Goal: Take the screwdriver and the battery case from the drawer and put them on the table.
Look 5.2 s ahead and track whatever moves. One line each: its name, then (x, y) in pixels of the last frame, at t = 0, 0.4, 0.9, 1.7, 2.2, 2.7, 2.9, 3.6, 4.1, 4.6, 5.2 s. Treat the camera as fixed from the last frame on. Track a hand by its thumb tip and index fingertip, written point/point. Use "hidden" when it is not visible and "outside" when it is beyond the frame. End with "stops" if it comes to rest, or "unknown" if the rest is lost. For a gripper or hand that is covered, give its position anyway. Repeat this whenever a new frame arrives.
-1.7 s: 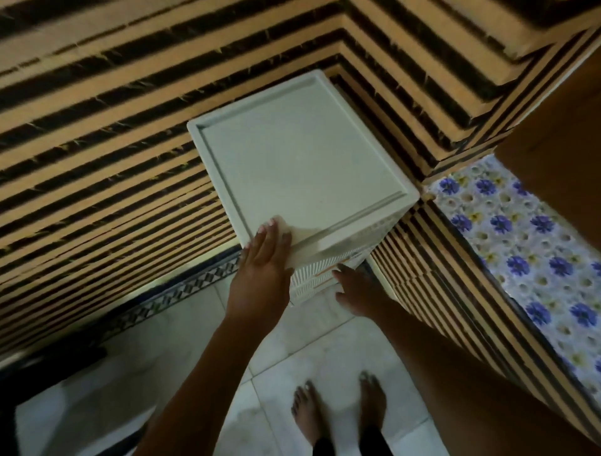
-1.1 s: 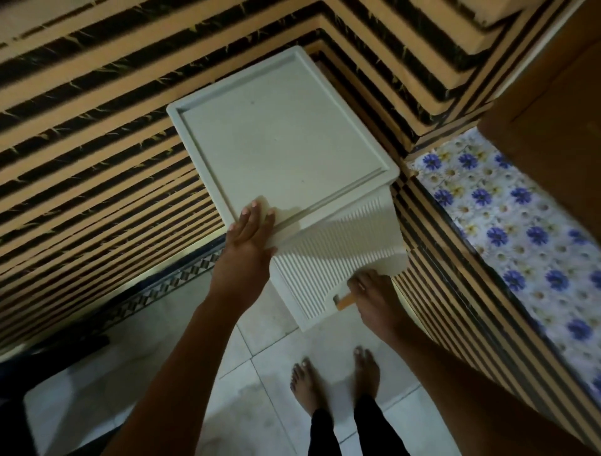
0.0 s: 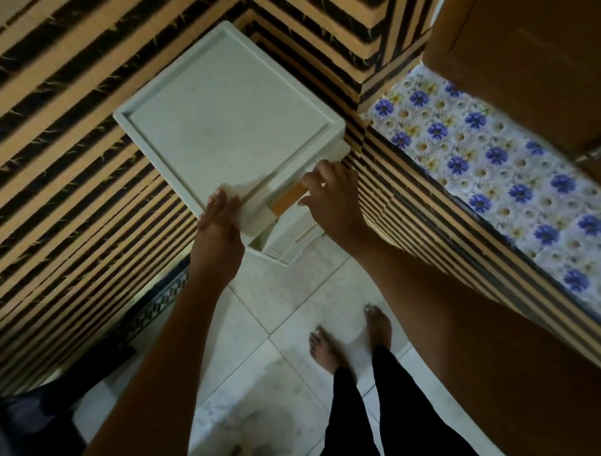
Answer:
white ribbed drawer flap with orange handle: (289, 195) (291, 197) (291, 197) (291, 197) (291, 197) (291, 197) (291, 197) (291, 193) (301, 201) (326, 226) (301, 202)
yellow screwdriver: hidden hidden hidden (296, 239) (301, 235) (233, 163) (227, 162) (231, 165) stops
cream plastic battery case: hidden hidden hidden (333, 204) (352, 196) (280, 131) (270, 122) stops
left hand: (234, 225)/(235, 197) (299, 250)/(297, 233) (283, 223)/(279, 225) (306, 252)/(309, 255) (312, 252)/(311, 246) (240, 163)/(238, 177) (234, 163)/(222, 171) (229, 173)/(221, 179) (241, 223)/(221, 183) (252, 235)/(225, 191) (245, 229)/(218, 196)
right hand: (301, 202)/(312, 188) (324, 219)/(332, 211) (320, 187)/(322, 189) (342, 220)/(345, 222) (367, 217)/(364, 215) (287, 148)/(289, 159) (276, 136)/(286, 146) (288, 179)/(288, 187) (307, 214)/(297, 204) (355, 265)/(344, 257) (293, 241)/(298, 226)

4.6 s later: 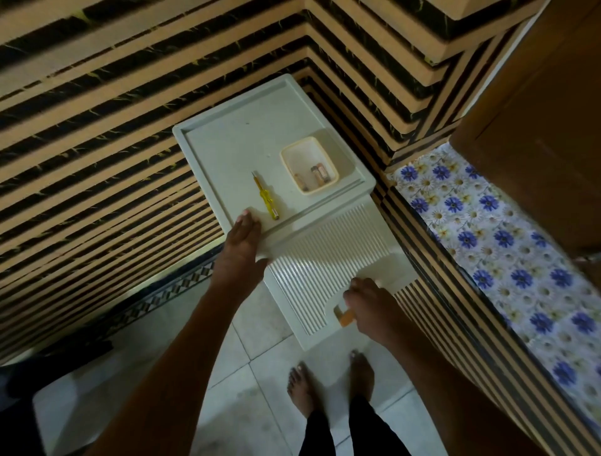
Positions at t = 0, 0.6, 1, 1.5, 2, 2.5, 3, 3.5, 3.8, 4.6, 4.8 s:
white ribbed drawer flap with orange handle: (336, 268) (318, 240) (319, 235) (321, 234) (315, 236) stops
yellow screwdriver: (266, 196) (266, 196) (266, 196) (266, 196) (266, 196) (265, 190) (243, 216) (127, 393) outside hidden hidden
cream plastic battery case: (310, 165) (310, 165) (310, 165) (310, 165) (310, 165) (306, 167) (284, 177) (154, 324) outside hidden hidden
left hand: (270, 263)/(256, 218) (264, 255)/(249, 221) (260, 252)/(249, 221) (262, 253)/(250, 221) (265, 227)/(253, 219) (266, 197)/(257, 200) (247, 217)/(250, 218) (132, 415)/(139, 405) outside unknown
right hand: (358, 312)/(350, 302) (302, 275)/(310, 261) (281, 251)/(316, 240) (297, 253)/(339, 228) (335, 226)/(337, 219) (310, 173)/(330, 169) (287, 182)/(306, 173) (167, 335)/(178, 300) outside unknown

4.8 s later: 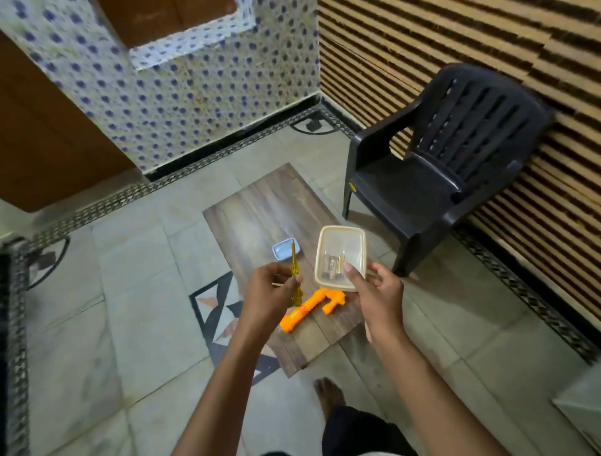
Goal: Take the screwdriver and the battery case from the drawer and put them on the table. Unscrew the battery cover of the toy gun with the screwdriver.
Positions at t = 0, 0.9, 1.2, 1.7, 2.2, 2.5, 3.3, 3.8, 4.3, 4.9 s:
yellow screwdriver: (296, 273) (202, 191) (216, 183) (242, 193) (260, 198) (262, 200) (258, 201) stops
cream plastic battery case: (341, 258) (232, 210) (242, 203) (262, 212) (268, 213) stops
left hand: (300, 275)/(298, 277) (200, 193)/(197, 192) (214, 185)/(210, 184) (241, 192)/(239, 194) (253, 198)/(253, 199) (255, 202)/(257, 199) (245, 171)/(248, 169) (216, 166)/(213, 167) (123, 364)/(126, 367) outside
right hand: (344, 267)/(355, 262) (233, 215)/(235, 230) (246, 211)/(240, 219) (266, 217)/(262, 224) (271, 222)/(267, 223) (270, 224)/(267, 229) (255, 193)/(259, 194) (210, 196)/(210, 196) (73, 435)/(67, 441) outside

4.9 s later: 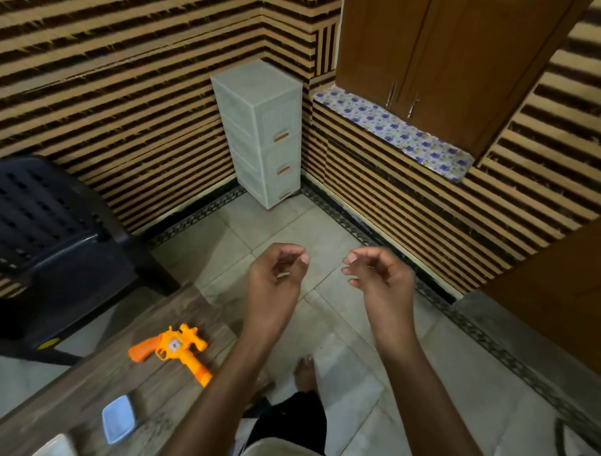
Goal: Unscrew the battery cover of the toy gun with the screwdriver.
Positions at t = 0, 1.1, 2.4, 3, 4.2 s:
left hand: (304, 254)/(305, 250) (152, 147)/(153, 150) outside outside (114, 440)/(117, 443)
right hand: (350, 258)/(352, 255) (169, 131)/(168, 128) outside outside outside

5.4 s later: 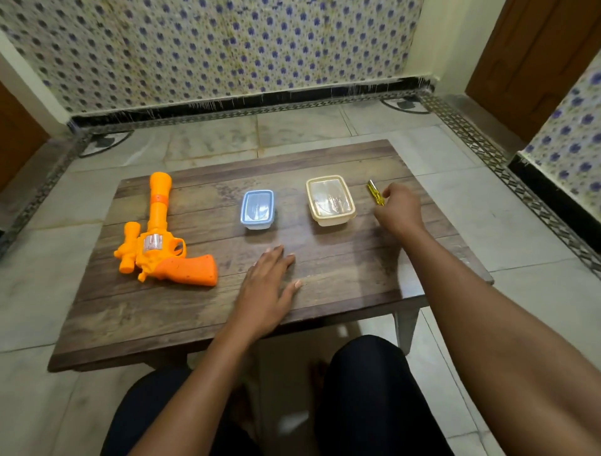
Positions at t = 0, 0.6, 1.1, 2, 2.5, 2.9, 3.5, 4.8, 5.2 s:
yellow screwdriver: (377, 195) (373, 199) (256, 210) (214, 230) (216, 218) (213, 223) (200, 229) (198, 233) (198, 235)
orange toy gun: (155, 243) (155, 243) (155, 241) (156, 237) (169, 234) stops
left hand: (298, 278)/(292, 253) (264, 264)/(264, 250) (176, 248)/(145, 243) (176, 240)/(156, 244) (199, 249)/(190, 244) (200, 248)/(190, 243) (195, 243)/(191, 241) (202, 243)/(198, 237) (201, 246)/(196, 239)
right hand: (381, 211)/(383, 202) (371, 211)/(368, 211) (248, 223)/(255, 220) (212, 242)/(211, 238) (208, 235)/(209, 208) (209, 239)/(206, 215) (205, 241)/(180, 204) (203, 234)/(175, 209) (196, 231)/(180, 218)

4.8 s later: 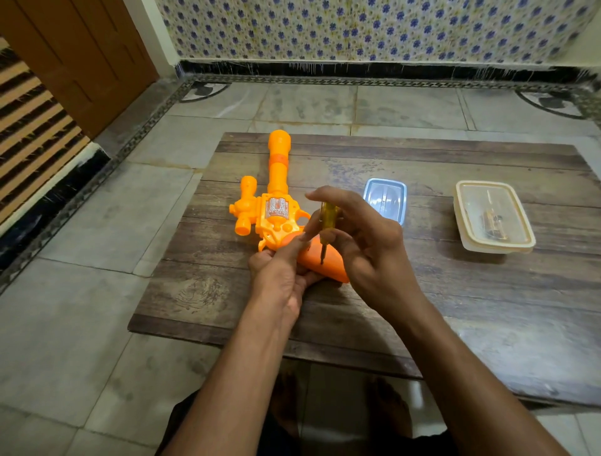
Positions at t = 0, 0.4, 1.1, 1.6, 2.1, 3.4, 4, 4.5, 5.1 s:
right hand: (332, 231)/(314, 193) (326, 227)/(314, 205) (327, 215)/(321, 200) (329, 221)/(315, 203) (330, 213)/(324, 191) (324, 211)/(328, 211) (329, 212)/(322, 196) (325, 214)/(320, 189) (326, 211)/(324, 188)

